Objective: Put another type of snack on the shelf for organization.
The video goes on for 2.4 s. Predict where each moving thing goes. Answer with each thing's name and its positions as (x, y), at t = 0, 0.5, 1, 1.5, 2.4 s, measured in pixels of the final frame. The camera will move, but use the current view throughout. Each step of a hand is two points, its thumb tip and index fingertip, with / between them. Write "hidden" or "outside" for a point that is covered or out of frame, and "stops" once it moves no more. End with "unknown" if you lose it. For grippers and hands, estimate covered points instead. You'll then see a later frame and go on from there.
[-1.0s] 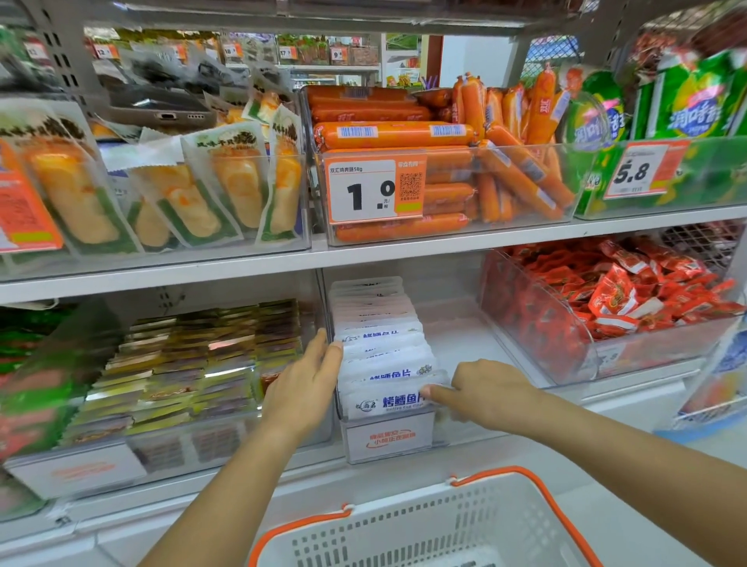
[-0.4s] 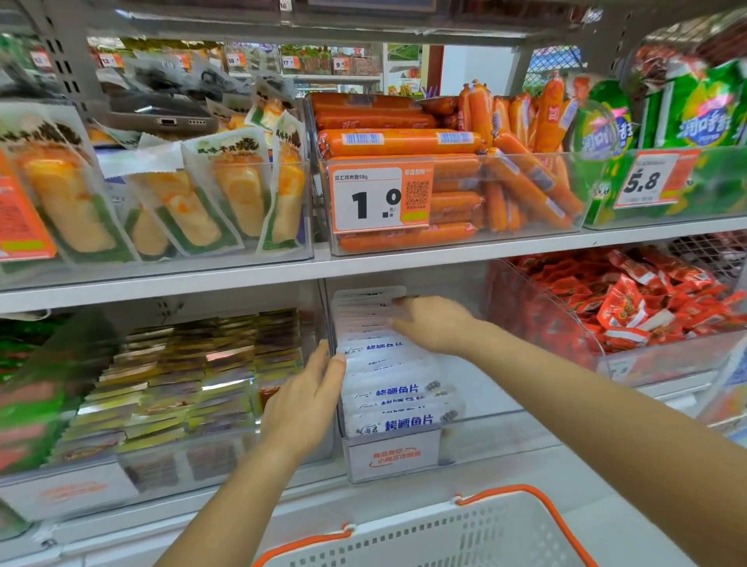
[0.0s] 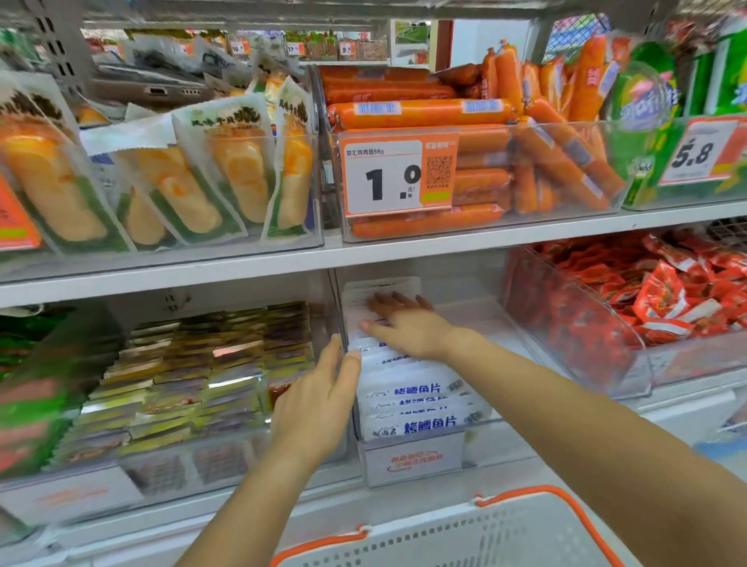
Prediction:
row of white fish snack packets: (403, 368) (398, 359) (400, 356) (417, 339) (417, 339)
clear plastic bin with white label: (467, 392) (467, 392) (467, 392) (467, 392) (475, 353)
left hand: (352, 345)/(341, 323) (351, 345)/(335, 320) (352, 344)/(338, 318) (407, 388)/(402, 377) (400, 439)/(417, 407)
right hand: (364, 322)/(367, 297) (391, 297)/(405, 310) (406, 269)/(414, 292) (554, 439)/(542, 401) (520, 381)/(519, 373)

